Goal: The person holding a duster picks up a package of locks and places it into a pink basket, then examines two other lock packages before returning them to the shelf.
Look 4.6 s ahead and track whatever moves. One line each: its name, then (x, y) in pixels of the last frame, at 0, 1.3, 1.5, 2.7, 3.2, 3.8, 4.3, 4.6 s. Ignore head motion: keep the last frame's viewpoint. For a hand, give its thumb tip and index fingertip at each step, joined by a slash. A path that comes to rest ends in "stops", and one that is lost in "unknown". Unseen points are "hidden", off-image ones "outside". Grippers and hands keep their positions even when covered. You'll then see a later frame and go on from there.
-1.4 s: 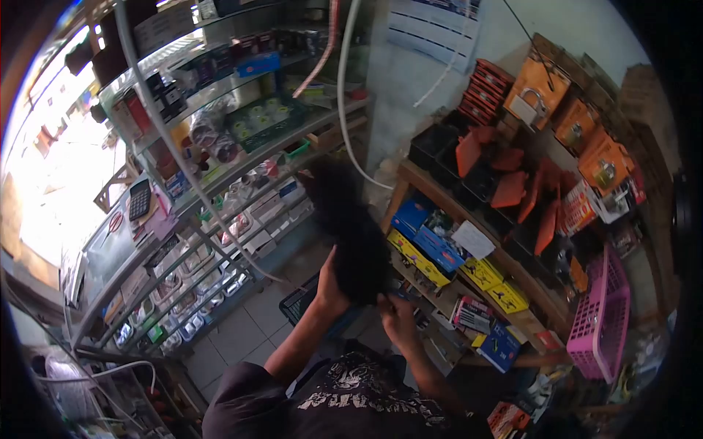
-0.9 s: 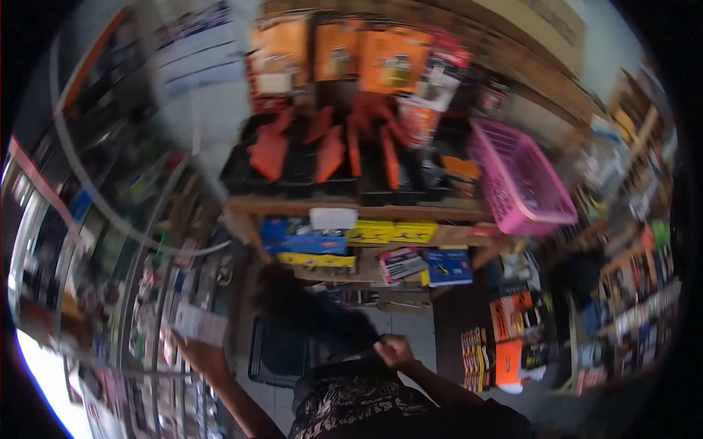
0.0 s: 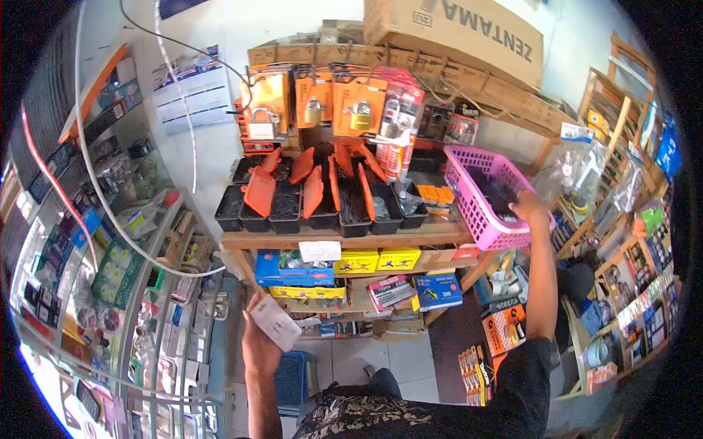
black feather duster: (497, 195) (508, 203) (508, 203) (508, 203) (508, 203) (508, 203) (497, 192) (534, 170)
red and white padlock package: (275, 322) (457, 154) (434, 143) (415, 121) (410, 119) (398, 117) stops
left hand: (242, 311)/(260, 294) (421, 165)/(385, 131) (414, 170)/(385, 135) (415, 181)/(390, 137) (414, 179)/(393, 133) (401, 198)/(386, 158) (481, 211)/(483, 189) (500, 180)/(495, 174)
right hand: (510, 207)/(518, 197) (457, 170)/(451, 160) (440, 155)/(432, 149) (428, 118)/(412, 123) (413, 119)/(414, 120) (445, 177)/(454, 157) (515, 219)/(518, 205) (559, 206)/(558, 193)

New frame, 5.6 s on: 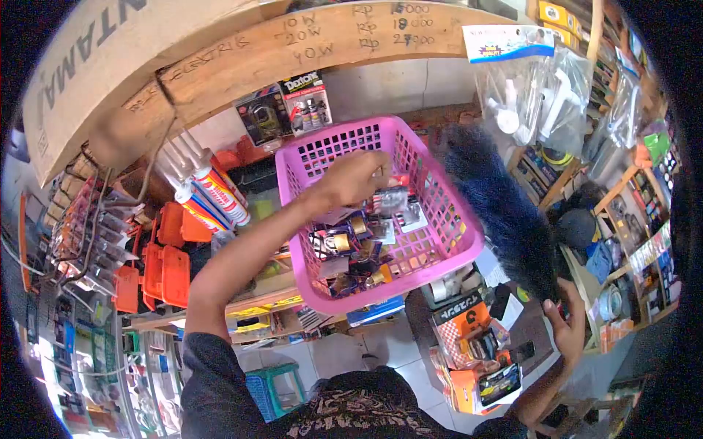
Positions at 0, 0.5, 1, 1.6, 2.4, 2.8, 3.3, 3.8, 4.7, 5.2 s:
black feather duster: (505, 214) (404, 276) (231, 376) (219, 394) (261, 377) (278, 371) (272, 370) (256, 366) (244, 346) (259, 365)
red and white padlock package: (389, 198) (215, 327) (242, 409) (255, 412) (240, 401) (235, 390) (210, 346) (222, 358) (244, 378) (223, 374)
left hand: (392, 183)/(377, 176) (187, 302)/(197, 305) (223, 400)/(233, 396) (230, 394)/(244, 388) (217, 385)/(228, 373) (209, 372)/(218, 361) (217, 355)/(223, 341) (236, 339)/(236, 330) (218, 355)/(236, 342) (202, 362)/(211, 348)
right hand: (549, 304)/(559, 281) (490, 360)/(498, 329) (273, 400)/(275, 394) (252, 404)/(259, 400) (322, 382)/(325, 380) (337, 384)/(350, 387) (331, 396)/(340, 399) (308, 399)/(317, 406) (298, 385)/(311, 394) (317, 393)/(329, 401)

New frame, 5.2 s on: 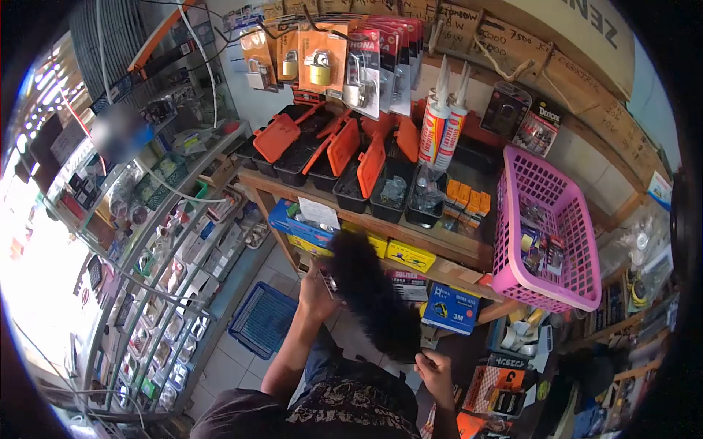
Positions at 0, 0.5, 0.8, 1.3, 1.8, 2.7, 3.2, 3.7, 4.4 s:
black feather duster: (373, 296) (361, 301) (371, 288) (408, 261) (427, 246) (401, 239) (426, 245) (424, 252) (553, 230)
red and white padlock package: (330, 281) hidden hidden hidden (391, 236) (388, 208) (386, 195) (389, 214) (392, 245)
left hand: (318, 255)/(340, 249) (350, 276)/(355, 268) (339, 253)/(366, 238) (391, 212)/(407, 192) (384, 185)/(418, 174) (388, 179)/(414, 163) (393, 185)/(408, 182) (383, 188)/(404, 188) (392, 216)/(383, 221)
right hand: (417, 354)/(419, 368) (408, 355)/(408, 368) (410, 349)/(409, 362) (421, 341)/(420, 353) (431, 330)/(427, 340) (421, 324)/(421, 339) (431, 330)/(429, 342) (457, 340)/(454, 351) (566, 254)/(576, 246)

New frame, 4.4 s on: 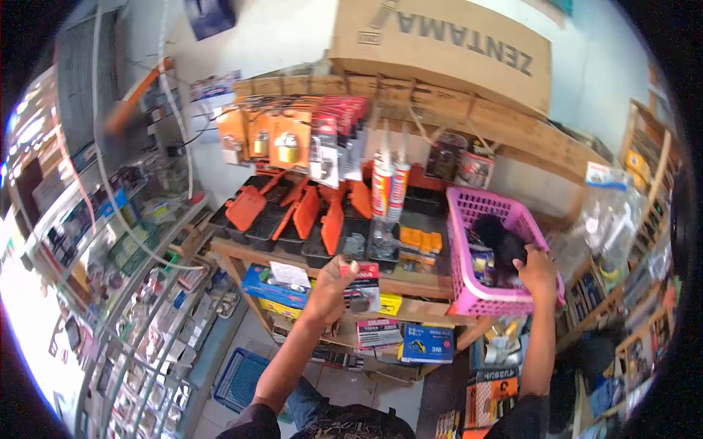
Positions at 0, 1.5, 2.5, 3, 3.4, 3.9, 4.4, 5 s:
black feather duster: (501, 246) (508, 260) (508, 260) (510, 247) (563, 224) (561, 315) (561, 315) (540, 287)
red and white padlock package: (360, 288) (340, 165) (323, 157) stops
red and white padlock package: hidden hidden hidden hidden (529, 264) (508, 274) (516, 239) (397, 322)
left hand: (356, 264)/(349, 269) (366, 210)/(361, 165) (361, 257)/(362, 223) (419, 279)/(430, 256) (503, 241)/(504, 233) (507, 267)/(505, 257) (522, 233)/(515, 227) (387, 298)/(395, 302)
right hand: (518, 261)/(526, 252) (340, 185)/(336, 189) (378, 216)/(384, 209) (532, 279)/(538, 269) (575, 295)/(581, 286) (533, 385)/(543, 380) (526, 386)/(539, 379) (495, 363)/(501, 357)

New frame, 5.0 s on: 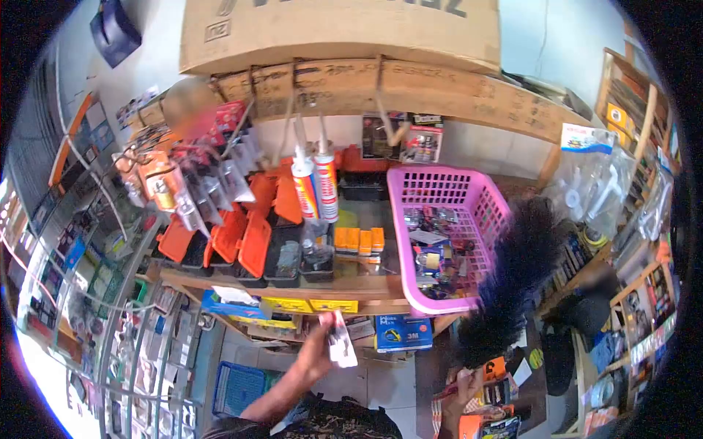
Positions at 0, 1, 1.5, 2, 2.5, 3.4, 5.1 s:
black feather duster: (511, 280) (287, 335) (287, 340) (295, 332) (286, 332) (292, 342) (263, 356)
red and white padlock package: (341, 340) hidden hidden (295, 367) (279, 360) (245, 344) (222, 309)
left hand: (325, 315)/(335, 317) (292, 352)/(303, 349) (279, 342)/(299, 339) (274, 341)/(294, 338) (263, 335)/(286, 335) (227, 324)/(253, 316) (214, 327)/(224, 305)
right hand: (460, 371)/(469, 361) (354, 384)/(365, 384) (352, 384)/(363, 383) (354, 384)/(362, 380) (342, 384)/(356, 387) (353, 395)/(364, 400) (335, 405)/(345, 407)

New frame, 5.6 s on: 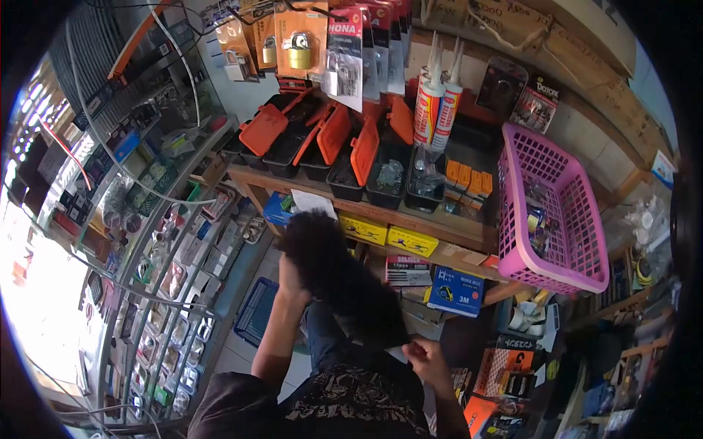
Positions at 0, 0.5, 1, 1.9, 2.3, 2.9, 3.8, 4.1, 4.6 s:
black feather duster: (341, 281) (376, 280) (361, 282) (381, 284) (359, 289) (351, 279) (332, 289) (339, 284) (346, 282)
red and white padlock package: (328, 255) (350, 303) (366, 325) (348, 291) hidden hidden hidden (285, 262) (289, 253)
left hand: (303, 237)/(327, 228) (346, 273)/(367, 268) (350, 281)/(379, 280) (336, 268)/(349, 266) (326, 255)/(353, 246) (322, 257)/(349, 248) (270, 251)/(295, 237) (271, 247)/(298, 234) (265, 249)/(294, 236)
right hand: (402, 344)/(412, 352) (433, 335)/(444, 340) (425, 337)/(435, 340) (437, 350)/(444, 357) (420, 346)/(427, 353) (395, 342)/(404, 354) (392, 343)/(397, 351) (391, 344)/(400, 350) (396, 351)/(408, 356)

